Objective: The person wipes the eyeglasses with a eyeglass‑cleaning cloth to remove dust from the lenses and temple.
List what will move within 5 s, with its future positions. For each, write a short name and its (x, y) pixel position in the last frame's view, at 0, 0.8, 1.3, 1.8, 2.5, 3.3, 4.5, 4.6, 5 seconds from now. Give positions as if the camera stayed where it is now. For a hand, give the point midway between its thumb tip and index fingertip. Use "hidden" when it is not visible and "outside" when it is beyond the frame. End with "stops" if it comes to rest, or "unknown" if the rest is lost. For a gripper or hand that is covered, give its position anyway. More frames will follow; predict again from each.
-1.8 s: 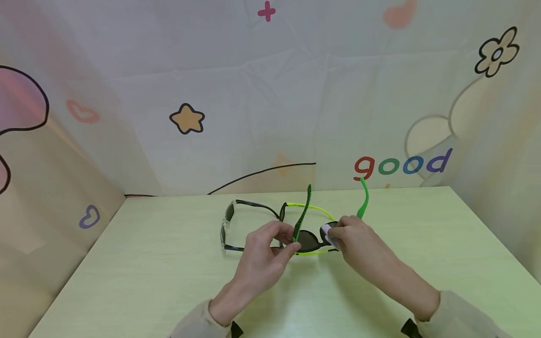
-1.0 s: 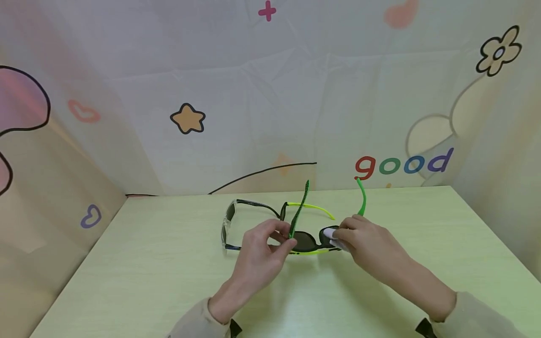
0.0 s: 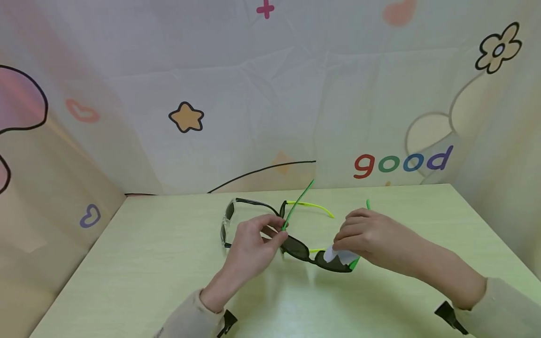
black sunglasses with green temples: (312, 258) (301, 261) (296, 251) (298, 237) (295, 233) (293, 234) (289, 230) stops
small white cleaning cloth: (340, 254) (342, 273) (338, 272) (330, 261) (330, 267) (334, 272) (332, 247) (332, 248) (318, 270)
left hand: (288, 227) (284, 221) (285, 212) (292, 220) (295, 221) (294, 222) (288, 218) stops
right hand: (339, 244) (344, 266) (335, 266) (328, 255) (324, 264) (325, 270) (328, 253) (322, 256) (316, 258)

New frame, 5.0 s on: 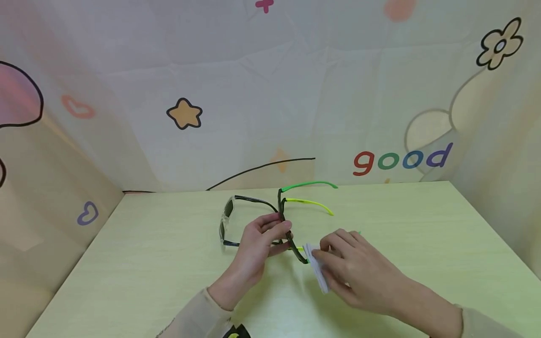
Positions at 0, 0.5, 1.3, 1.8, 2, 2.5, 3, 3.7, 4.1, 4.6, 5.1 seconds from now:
small white cleaning cloth: (317, 268) (312, 267) (318, 268) (336, 259) (337, 259) (324, 268) (312, 271) (324, 271) (337, 264) (338, 264) (318, 270)
right hand: (315, 256) (310, 258) (319, 265) (336, 253) (340, 253) (322, 261) (310, 265) (324, 264) (339, 257) (339, 257) (317, 264)

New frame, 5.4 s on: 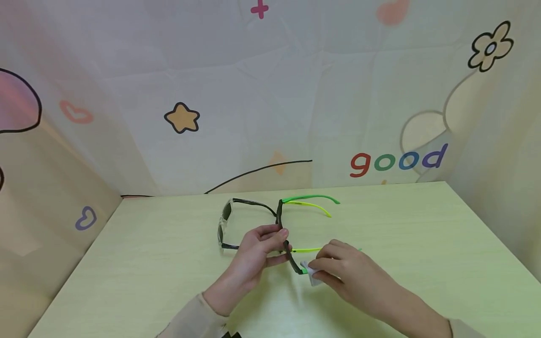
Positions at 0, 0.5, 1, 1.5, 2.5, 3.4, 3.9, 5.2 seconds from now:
black sunglasses with green temples: (284, 238) (279, 238) (271, 239) (284, 248) (300, 259) (300, 260) (293, 253) (305, 265)
small white cleaning cloth: (312, 273) (326, 269) (361, 240) (357, 229) (336, 228) (335, 226) (347, 227) (328, 230)
left hand: (286, 225) (281, 224) (276, 226) (287, 234) (302, 244) (303, 245) (295, 237) (308, 247)
right hand: (310, 268) (324, 263) (356, 232) (350, 218) (330, 220) (328, 222) (341, 221) (324, 223)

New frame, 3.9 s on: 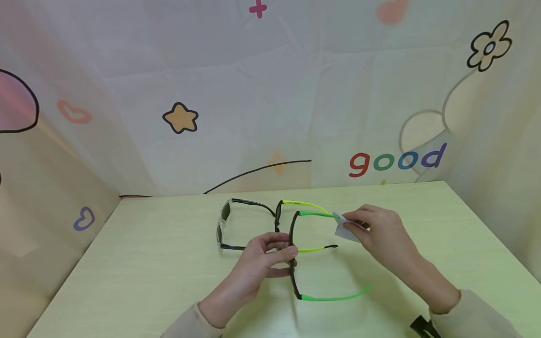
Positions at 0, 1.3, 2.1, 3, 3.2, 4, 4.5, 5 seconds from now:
black sunglasses with green temples: (292, 253) (304, 265) (298, 258) (279, 236) (279, 237) (288, 239) (308, 232) (331, 217)
small white cleaning cloth: (347, 227) (327, 231) (344, 232) (353, 250) (342, 265) (321, 275) (342, 265) (366, 247)
left hand: (294, 238) (308, 247) (301, 242) (282, 224) (283, 224) (289, 225) (293, 231) (298, 248)
right hand: (340, 221) (323, 223) (337, 223) (344, 241) (335, 256) (321, 270) (339, 258) (357, 239)

